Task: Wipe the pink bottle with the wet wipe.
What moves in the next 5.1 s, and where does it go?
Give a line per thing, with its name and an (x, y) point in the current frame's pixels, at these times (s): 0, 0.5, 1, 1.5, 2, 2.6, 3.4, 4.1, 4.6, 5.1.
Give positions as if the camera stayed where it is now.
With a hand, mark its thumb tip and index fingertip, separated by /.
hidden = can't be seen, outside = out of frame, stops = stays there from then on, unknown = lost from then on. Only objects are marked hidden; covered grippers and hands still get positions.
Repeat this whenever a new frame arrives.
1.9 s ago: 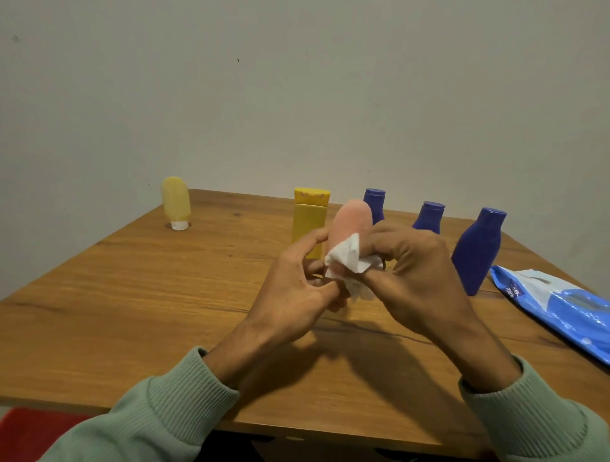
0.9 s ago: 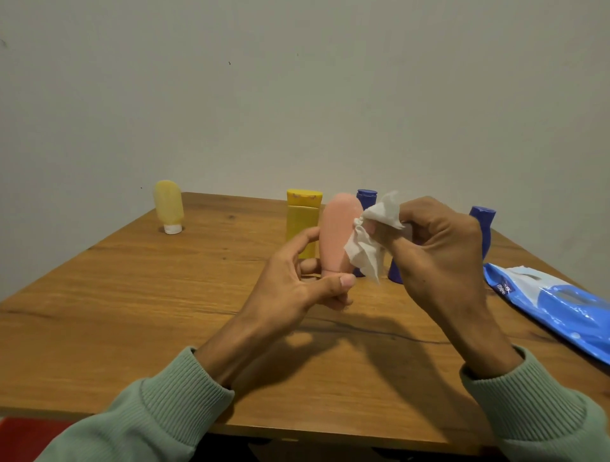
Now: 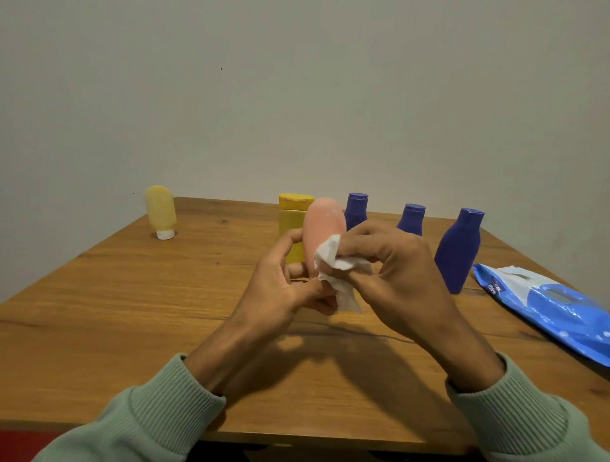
pink bottle: (323, 243) (329, 245) (327, 244) (325, 243) (329, 251) (345, 273) (341, 267) (336, 252) (332, 243) (352, 269)
white wet wipe: (337, 266) (350, 260) (352, 256) (358, 262) (360, 259) (375, 244) (369, 242) (362, 245) (357, 245) (382, 235)
left hand: (339, 283)/(324, 234) (348, 289)/(333, 237) (350, 284)/(327, 231) (344, 280)/(330, 238) (348, 290)/(340, 243) (356, 312)/(354, 250) (356, 298)/(349, 241) (350, 290)/(339, 235) (349, 283)/(335, 226) (357, 307)/(356, 246)
right hand: (329, 264)/(323, 245) (332, 252)/(334, 237) (344, 245)/(343, 232) (347, 245)/(344, 233) (349, 242)/(350, 228) (362, 226)/(359, 217) (367, 231)/(366, 215) (361, 233)/(361, 217) (354, 234)/(356, 219) (374, 216)/(377, 202)

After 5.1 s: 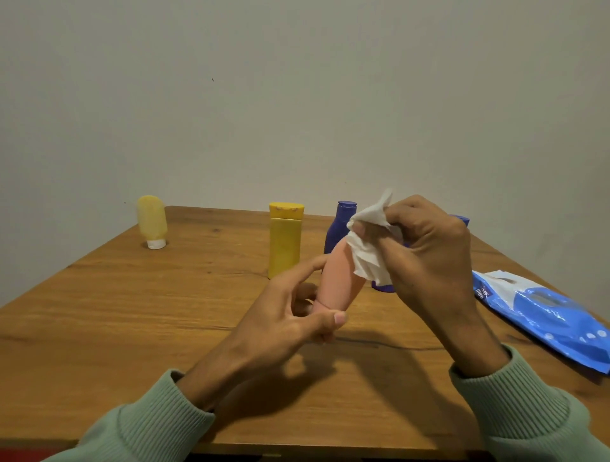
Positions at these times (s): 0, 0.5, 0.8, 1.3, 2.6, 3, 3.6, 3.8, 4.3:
pink bottle: (340, 276) (324, 271) (324, 275) (326, 275) (333, 278) (320, 257) (333, 274) (323, 257) (328, 259)
white wet wipe: (369, 243) (340, 257) (344, 255) (348, 252) (351, 252) (338, 283) (359, 251) (333, 269) (357, 248)
left hand: (345, 314)/(344, 254) (337, 299)/(340, 241) (342, 298)/(338, 242) (344, 305)/(342, 245) (348, 314)/(340, 257) (332, 300)/(323, 249) (346, 306)/(341, 254) (340, 297)/(329, 249) (341, 297)/(331, 246)
right hand: (360, 224)/(362, 211) (332, 254)/(330, 238) (341, 247)/(341, 231) (346, 242)/(345, 225) (343, 241)/(341, 229) (323, 276)/(317, 270) (348, 233)/(348, 219) (322, 267)/(318, 254) (353, 234)/(357, 219)

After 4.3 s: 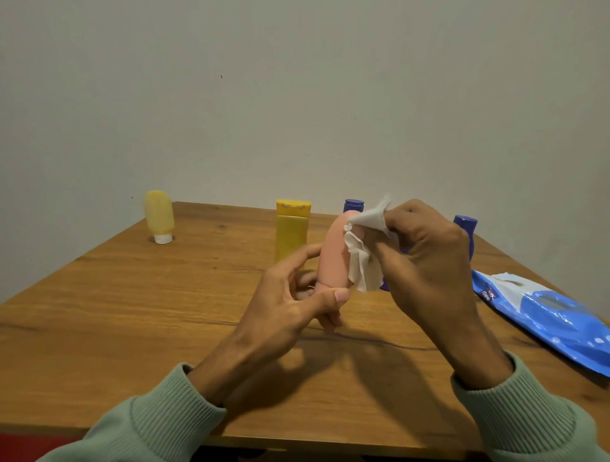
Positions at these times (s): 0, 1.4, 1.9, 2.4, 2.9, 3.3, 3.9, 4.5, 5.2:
pink bottle: (335, 256) (316, 242) (314, 239) (331, 253) (322, 241) (325, 246) (325, 249) (332, 247) (344, 268)
white wet wipe: (364, 246) (376, 277) (342, 291) (362, 244) (358, 252) (361, 253) (343, 263) (346, 256) (372, 235)
left hand: (347, 294)/(338, 243) (323, 263)/(325, 246) (319, 266)/(327, 244) (340, 276)/(351, 251) (316, 257)/(339, 234) (327, 251)/(349, 259) (316, 253)/(340, 255) (323, 256)/(352, 258) (344, 283)/(357, 255)
right hand: (361, 232)/(365, 217) (362, 258)/(364, 249) (321, 272)/(325, 261) (351, 226)/(358, 212) (352, 238)/(348, 223) (359, 230)/(356, 220) (326, 266)/(322, 250) (330, 246)/(338, 234) (362, 219)/(366, 208)

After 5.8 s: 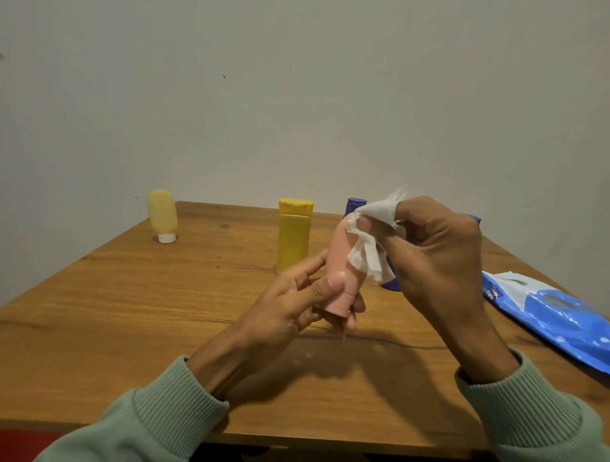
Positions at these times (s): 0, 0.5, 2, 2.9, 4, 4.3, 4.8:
pink bottle: (345, 264) (330, 253) (338, 264) (324, 231) (333, 232) (337, 234) (352, 255)
white wet wipe: (372, 238) (358, 249) (370, 233) (352, 245) (364, 231) (370, 228) (387, 216)
left hand: (343, 278)/(358, 254) (326, 259)/(352, 247) (338, 275)/(356, 250) (326, 244)/(345, 229) (332, 243)/(356, 227) (337, 244)/(358, 229) (351, 264)/(361, 236)
right hand: (363, 220)/(370, 203) (348, 239)/(351, 223) (362, 220)/(367, 200) (340, 240)/(342, 222) (354, 225)/(361, 204) (361, 213)/(371, 193) (376, 199)/(376, 189)

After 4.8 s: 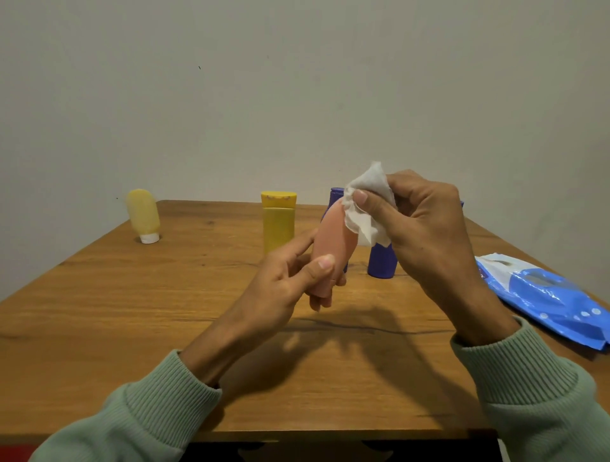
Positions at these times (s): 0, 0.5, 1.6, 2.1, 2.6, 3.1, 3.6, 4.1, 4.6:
pink bottle: (335, 246) (326, 265) (304, 217) (325, 236) (343, 248) (312, 228) (316, 231) (297, 218) (289, 220)
white wet wipe: (368, 205) (332, 235) (335, 241) (360, 213) (379, 201) (343, 248) (347, 239) (351, 252) (322, 256)
left hand: (334, 255)/(343, 227) (334, 268)/(344, 256) (305, 229)/(324, 210) (318, 244)/(348, 227) (334, 254)/(361, 238) (308, 236)/(332, 219) (315, 235)/(332, 222) (292, 223)/(308, 209) (281, 225)/(294, 216)
right hand: (356, 188)/(355, 178) (323, 237)/(322, 225) (322, 234)/(324, 217) (353, 194)/(359, 180) (370, 179)/(378, 164) (326, 246)/(329, 232) (329, 232)/(335, 222) (344, 229)/(341, 221) (312, 261)/(299, 244)

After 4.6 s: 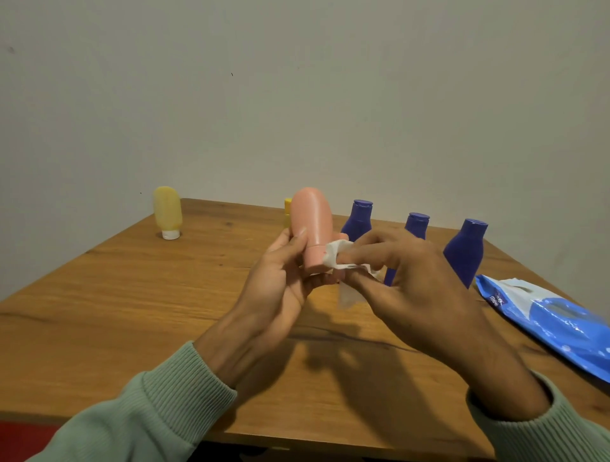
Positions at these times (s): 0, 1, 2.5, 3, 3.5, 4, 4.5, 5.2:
pink bottle: (314, 229) (310, 218) (316, 225) (313, 232) (310, 237) (326, 233) (309, 236) (315, 243)
white wet wipe: (347, 267) (342, 256) (360, 275) (352, 264) (345, 274) (364, 266) (363, 266) (357, 280)
left hand: (306, 232)/(318, 224) (319, 232)/(311, 211) (323, 235)/(317, 212) (321, 234)/(322, 221) (322, 243)/(311, 227) (331, 242)/(327, 218) (321, 230)/(322, 219) (328, 244)/(327, 224)
right hand: (337, 271)/(324, 253) (333, 260)/(332, 237) (348, 242)/(355, 230) (345, 245)/(344, 227) (335, 263)/(336, 246) (354, 240)/(356, 228) (354, 242)/(355, 226) (344, 250)/(343, 236)

